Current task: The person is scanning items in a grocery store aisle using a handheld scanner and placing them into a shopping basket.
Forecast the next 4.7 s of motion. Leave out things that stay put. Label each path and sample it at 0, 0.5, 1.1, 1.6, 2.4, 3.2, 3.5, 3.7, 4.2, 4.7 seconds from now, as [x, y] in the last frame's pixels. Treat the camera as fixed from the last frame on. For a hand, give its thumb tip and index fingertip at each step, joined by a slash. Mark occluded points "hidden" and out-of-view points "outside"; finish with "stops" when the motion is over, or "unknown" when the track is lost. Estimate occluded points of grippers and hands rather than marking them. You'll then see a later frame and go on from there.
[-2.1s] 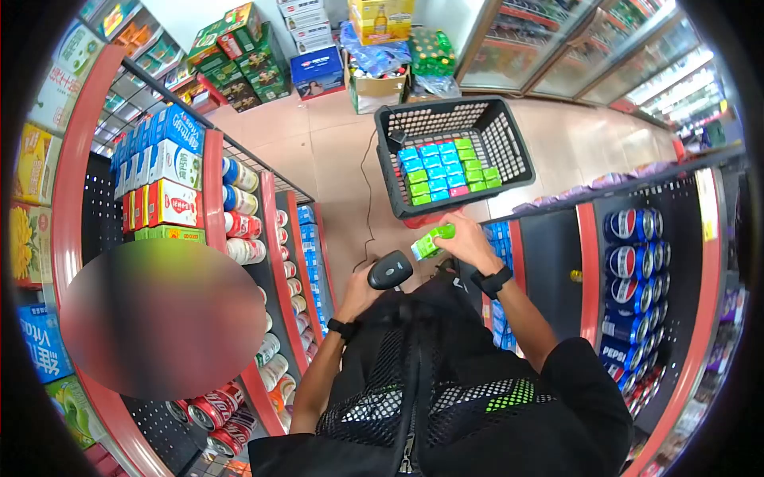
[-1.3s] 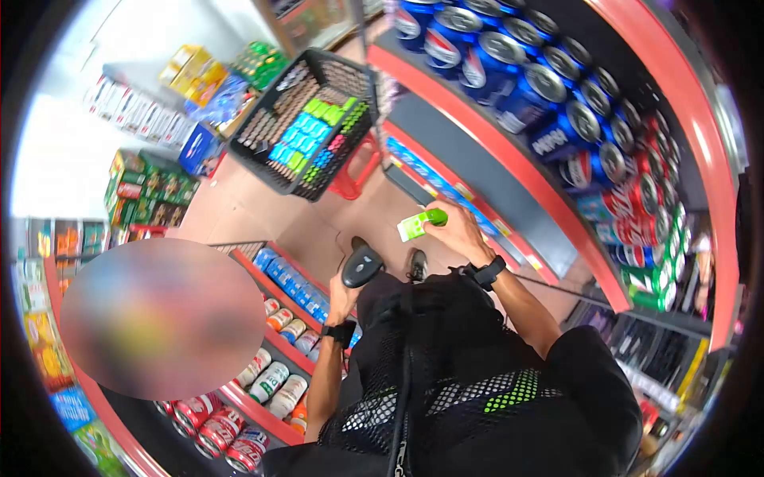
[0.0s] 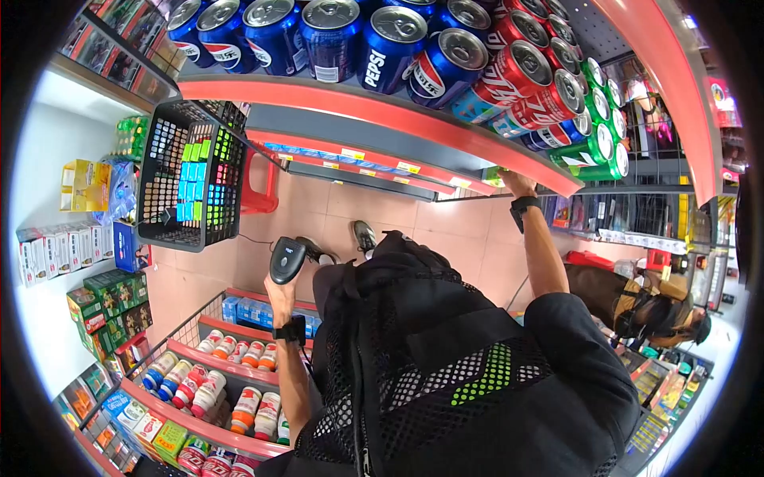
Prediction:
black handheld barcode scanner: [285, 259] [290, 264] [285, 275] [245, 326] [243, 305] [244, 306] [238, 320] [230, 325] [253, 323] [255, 302]
small green drink carton: [222, 143] [222, 143] [222, 143] [222, 143] [237, 125] [223, 124] [175, 152] [157, 209] [241, 277] [265, 246]
left hand: [297, 265]/[290, 266] [300, 271]/[295, 268] [295, 281]/[289, 278] [251, 328]/[247, 326] [243, 304]/[245, 306] [246, 305]/[247, 307] [241, 322]/[238, 321] [235, 327]/[227, 324] [256, 330]/[249, 321] [261, 309]/[252, 300]
right hand: [496, 171]/[504, 159] [499, 180]/[504, 160] [408, 192]/[414, 189] [250, 222]/[254, 213] [229, 130]/[230, 122] [214, 126]/[216, 117] [169, 157]/[167, 144] [154, 213]/[151, 200] [229, 284]/[230, 268] [261, 253]/[260, 237]

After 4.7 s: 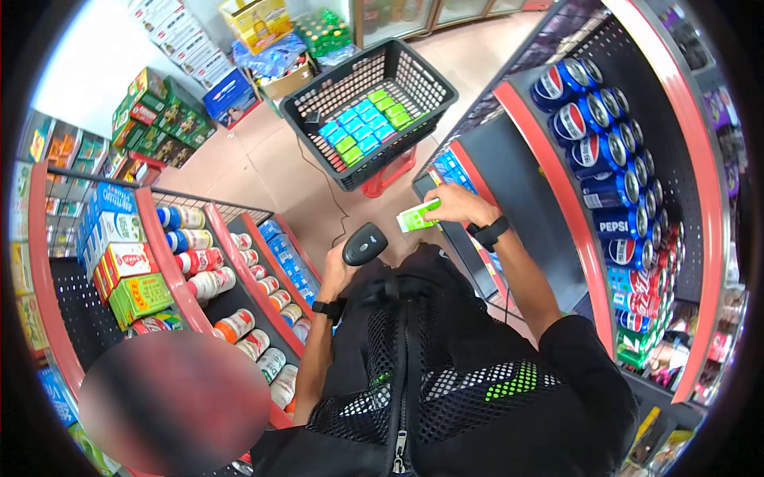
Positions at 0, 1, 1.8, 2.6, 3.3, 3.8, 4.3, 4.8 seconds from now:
black handheld barcode scanner: [364, 244] [407, 235] [413, 242] stops
small green drink carton: [419, 216] [570, 308] [563, 304] [562, 306] [559, 300] hidden hidden hidden
left hand: [365, 255]/[361, 241] [408, 244]/[399, 244] [413, 253]/[406, 249] [418, 255]/[407, 250] stops
right hand: [428, 219]/[429, 207] [567, 293]/[579, 287] [559, 291]/[571, 280] [557, 302]/[569, 288] [556, 303]/[566, 288] [553, 302]/[561, 286] [551, 312]/[558, 288] [550, 309]/[560, 287]

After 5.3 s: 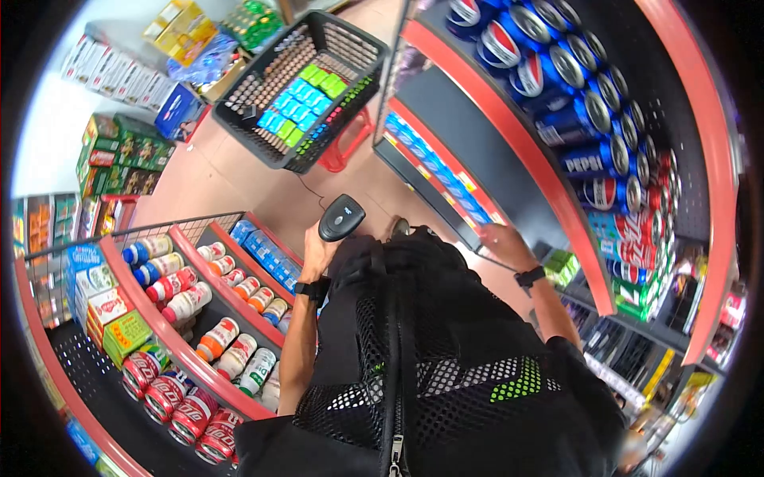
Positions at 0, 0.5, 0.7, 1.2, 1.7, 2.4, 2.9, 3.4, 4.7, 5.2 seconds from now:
black handheld barcode scanner: [340, 218] [276, 215] [267, 223] [281, 240] [258, 223] [275, 240] [324, 203] [382, 197] [370, 204] [311, 212]
small green drink carton: [328, 82] [328, 82] [328, 82] [346, 83] [323, 68] [283, 186] [443, 207] [540, 234] hidden hidden
left hand: [345, 230]/[338, 219] [284, 220]/[280, 222] [276, 226]/[268, 227] [283, 236]/[279, 243] [267, 221]/[262, 224] [281, 249]/[276, 243] [326, 214]/[321, 205] [381, 208]/[373, 201] [373, 216]/[367, 207] [317, 223]/[310, 218]
right hand: [483, 240]/[484, 235] [319, 117]/[325, 111] [331, 80]/[336, 73] [339, 89]/[348, 75] [318, 66]/[327, 51] [278, 184]/[284, 161] [445, 211]/[456, 198] [546, 229]/[552, 228] [538, 234]/[546, 228] [418, 211]/[426, 208]

